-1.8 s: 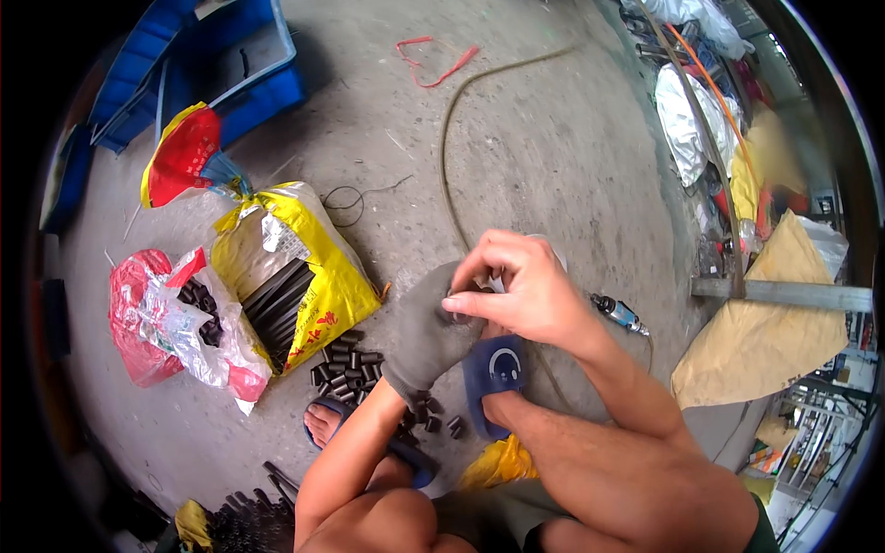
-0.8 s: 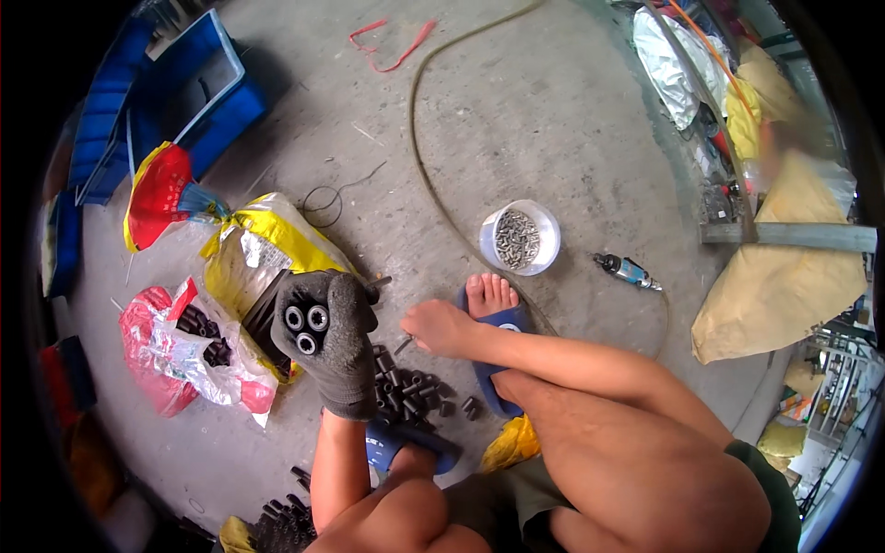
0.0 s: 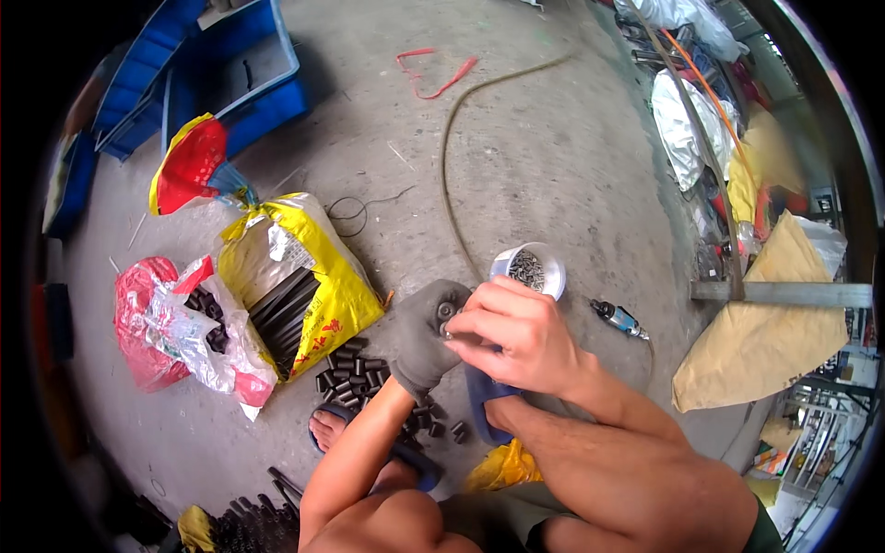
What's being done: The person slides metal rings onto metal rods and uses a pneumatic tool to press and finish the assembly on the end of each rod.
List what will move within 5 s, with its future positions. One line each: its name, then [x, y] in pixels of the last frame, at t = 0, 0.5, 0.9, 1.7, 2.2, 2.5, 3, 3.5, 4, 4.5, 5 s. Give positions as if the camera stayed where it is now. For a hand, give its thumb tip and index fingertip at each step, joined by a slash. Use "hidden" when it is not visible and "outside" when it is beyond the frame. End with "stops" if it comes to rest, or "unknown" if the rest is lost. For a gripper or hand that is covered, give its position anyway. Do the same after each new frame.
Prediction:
pneumatic screwdriver, blue and silver: [618, 318] [616, 316] [616, 315] [645, 283] [625, 300] [627, 297] [625, 283] [617, 306] [640, 332] [632, 265] [624, 215]
bunch of black rods with end caps: [448, 315] [442, 328] [432, 321] [473, 308] [495, 294] [487, 300] [483, 311] [485, 324] [486, 316] [467, 325] [256, 494]
left hand: [486, 324]/[470, 302] [481, 318]/[449, 270] [458, 305]/[447, 312] [507, 302]/[497, 288] [525, 303]/[513, 281] [514, 308]/[498, 294] [515, 323]/[492, 312] [519, 330]/[500, 321] [520, 320]/[501, 309] [533, 307]/[516, 296] [254, 469]/[256, 481]
right hand: [458, 341]/[459, 327] [621, 300]/[603, 315] [624, 301]/[607, 308] [552, 277]/[549, 251] [540, 289]/[552, 258] [538, 293]/[555, 263] [543, 285]/[548, 249] [529, 305]/[537, 258] [543, 325]/[553, 268] [578, 282]/[573, 237] [637, 197]/[614, 168]

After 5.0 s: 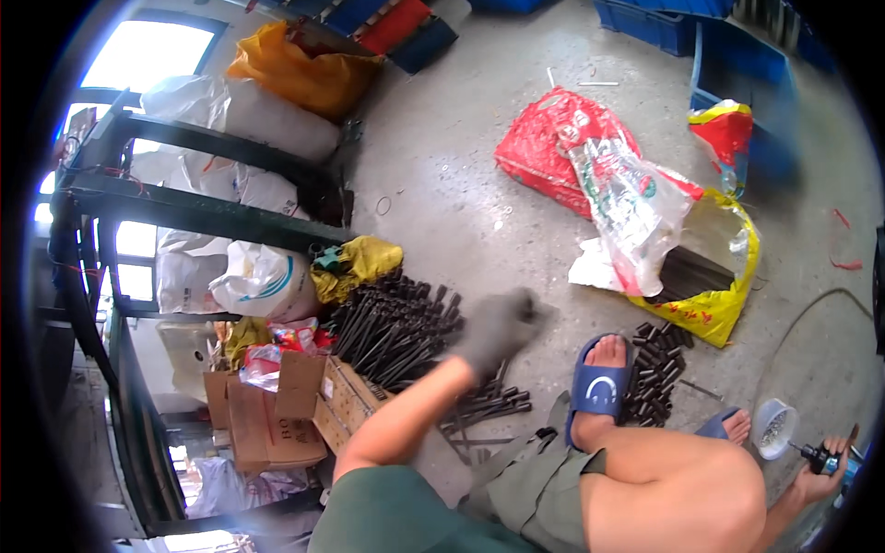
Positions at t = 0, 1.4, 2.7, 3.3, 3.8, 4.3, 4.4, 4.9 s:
pneumatic screwdriver, blue and silver: [824, 460] [767, 505] stops
bunch of black metal rods: hidden hidden [726, 294] [680, 262] [706, 266] [747, 344] [747, 346] [742, 385]
handful of short black metal sleeves: hidden hidden hidden [664, 388] [698, 400] [678, 404] [713, 411] [778, 408]
left hand: [551, 309]/[528, 314] [710, 276]/[701, 265] [745, 308]/[748, 304] [699, 257]/[686, 245] [720, 263]/[725, 269] [752, 360]/[760, 356] [750, 364]/[759, 359] [744, 397]/[759, 386]
right hand: [843, 454]/[851, 425] [674, 391]/[673, 381] [652, 401]/[658, 396] [659, 394]/[663, 382] [688, 406]/[700, 392] [676, 414]/[685, 410] [704, 412]/[716, 399] [769, 408]/[783, 396]

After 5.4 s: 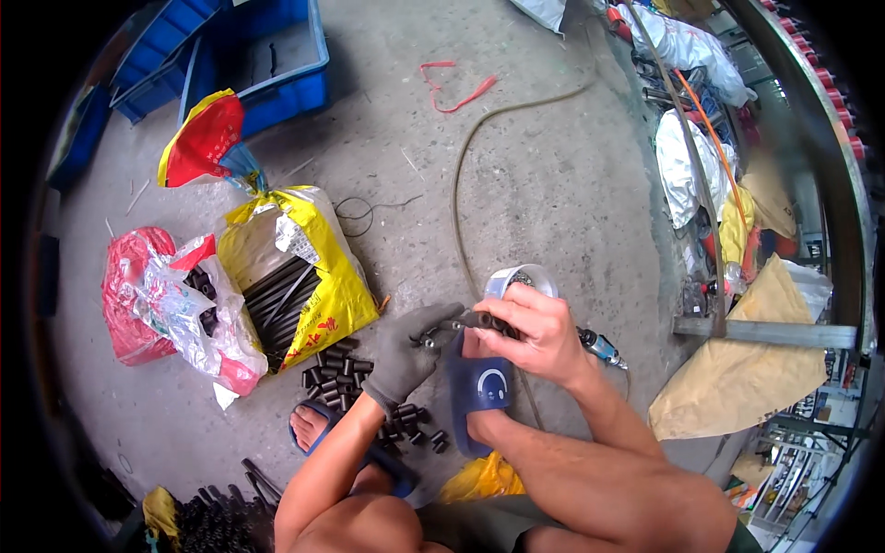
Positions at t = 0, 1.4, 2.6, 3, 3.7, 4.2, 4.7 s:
bunch of black metal rods: [431, 339] [441, 336] [441, 338] [427, 337] [406, 289] [414, 306] [428, 314]
handful of short black metal sleeves: [491, 324] [457, 332] [448, 339] [435, 335] [423, 318] [414, 306] [428, 314]
left hand: [452, 334]/[454, 306] [449, 338]/[462, 306] [454, 346]/[463, 316] [445, 345]/[450, 317] [441, 322]/[422, 271] [452, 290]/[431, 276] [452, 299]/[437, 304]
right hand: [487, 334]/[486, 305] [477, 337]/[483, 329] [475, 334]/[486, 322] [460, 331]/[468, 312] [416, 335]/[421, 313] [515, 306]/[514, 297] [523, 316]/[519, 306]

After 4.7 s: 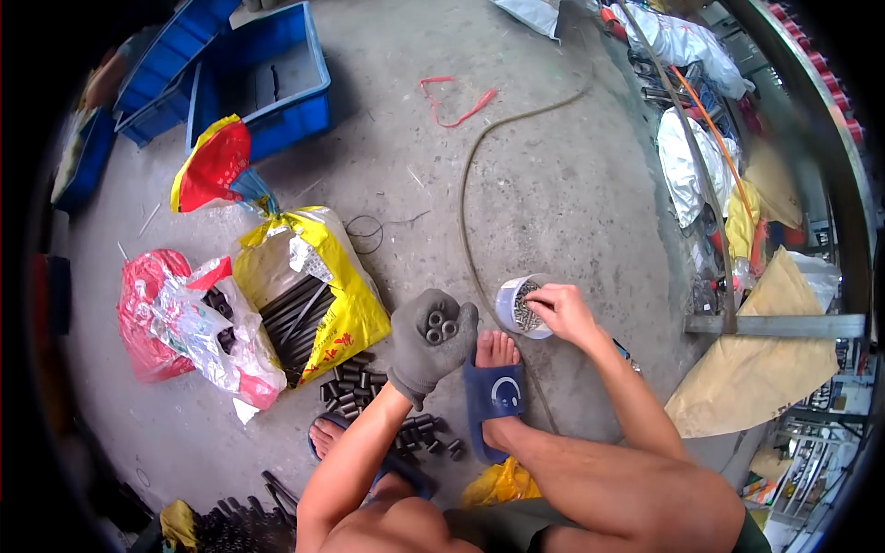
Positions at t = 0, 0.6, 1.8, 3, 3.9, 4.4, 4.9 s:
bunch of black metal rods: [440, 326] [437, 349] [422, 333] [480, 329] [475, 329] [471, 329] [461, 314]
handful of short black metal sleeves: [440, 326] [437, 349] [422, 333] [480, 329] [475, 329] [471, 329] [461, 314]
few small silver screws: hidden hidden hidden [485, 319] [483, 321] [474, 333] [454, 323]
left hand: [463, 311]/[448, 316] [465, 331]/[453, 329] [456, 317]/[447, 311] [513, 346]/[500, 327] [511, 334]/[495, 318] [508, 342]/[488, 319] [482, 323]/[478, 301]
right hand: [534, 323]/[530, 314] [521, 307]/[520, 299] [512, 298]/[514, 294] [487, 327]/[487, 314] [494, 326]/[497, 319] [485, 335]/[489, 328] [469, 341]/[461, 330]

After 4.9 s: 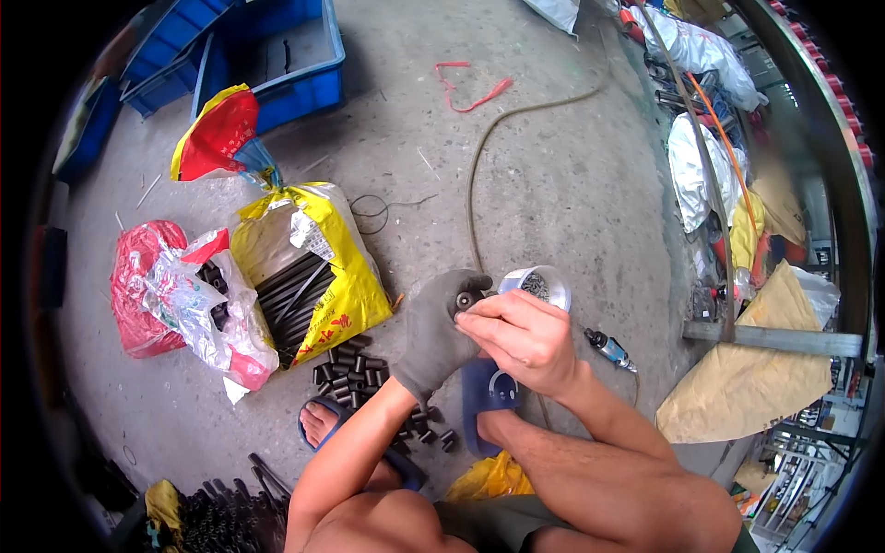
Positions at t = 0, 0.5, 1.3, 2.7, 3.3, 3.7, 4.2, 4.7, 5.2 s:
bunch of black metal rods: [466, 301] [462, 303] [464, 313] [457, 314] [445, 315] [442, 303] [434, 304] [425, 294] [396, 292]
handful of short black metal sleeves: [466, 301] [462, 303] [464, 313] [457, 314] [445, 315] [442, 303] [434, 304] [425, 294] [396, 292]
few small silver screws: [460, 310] [458, 310] [466, 303] [463, 309] [447, 312] [442, 303] [434, 304] [425, 294] [396, 292]
left hand: [487, 313]/[484, 289] [488, 316]/[479, 287] [485, 315]/[480, 265] [469, 312]/[477, 286] [457, 309]/[466, 280] [456, 307]/[464, 279] [458, 305]/[459, 280] [453, 291]/[441, 252] [446, 285]/[407, 240]
right hand: [475, 329]/[469, 318] [471, 323]/[469, 313] [479, 299]/[475, 281] [493, 316]/[491, 296] [486, 315]/[485, 289] [481, 308]/[486, 284] [463, 275]/[466, 251] [399, 209]/[405, 197] [514, 242]/[519, 230]

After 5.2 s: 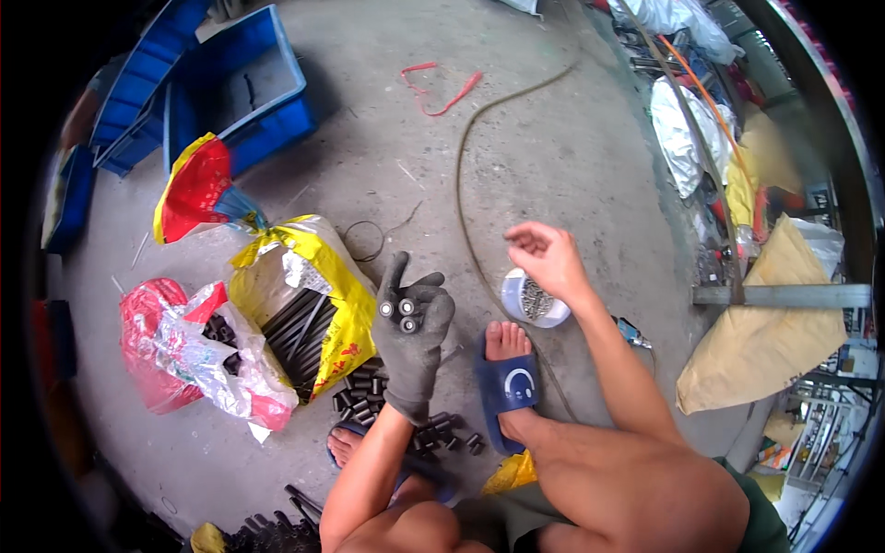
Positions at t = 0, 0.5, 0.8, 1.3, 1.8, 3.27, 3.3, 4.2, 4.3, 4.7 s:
pneumatic screwdriver, blue and silver: [631, 332] [623, 337] [640, 333] [652, 287] [654, 291] [630, 333] [638, 341] [627, 306] [630, 307] [638, 324]
bunch of black metal rods: [401, 314] [440, 318] [464, 307] [440, 326] [475, 318] [489, 313] [494, 316] [490, 330] [493, 331] [494, 321]
handful of short black metal sleeves: [401, 314] [440, 318] [464, 307] [440, 326] [475, 318] [489, 313] [494, 316] [490, 330] [493, 331] [494, 321]
few small silver screws: [401, 314] [440, 318] [464, 307] [440, 326] [475, 318] hidden hidden hidden hidden hidden
left hand: [449, 301]/[403, 260] [476, 317]/[444, 267] [492, 309]/[427, 247] [474, 308]/[455, 278] [502, 301]/[485, 309] [528, 317]/[509, 300] [528, 320]/[509, 303] [528, 328]/[505, 321] [535, 331]/[510, 321] [526, 334]/[503, 318]
right hand: [511, 243]/[514, 229] [596, 314]/[599, 292] [614, 290]/[619, 271] [632, 259]/[636, 242] [563, 312]/[567, 280] [520, 320]/[516, 263] [529, 326]/[524, 266] [532, 311]/[535, 269] [539, 306]/[538, 268] [554, 329]/[557, 291]

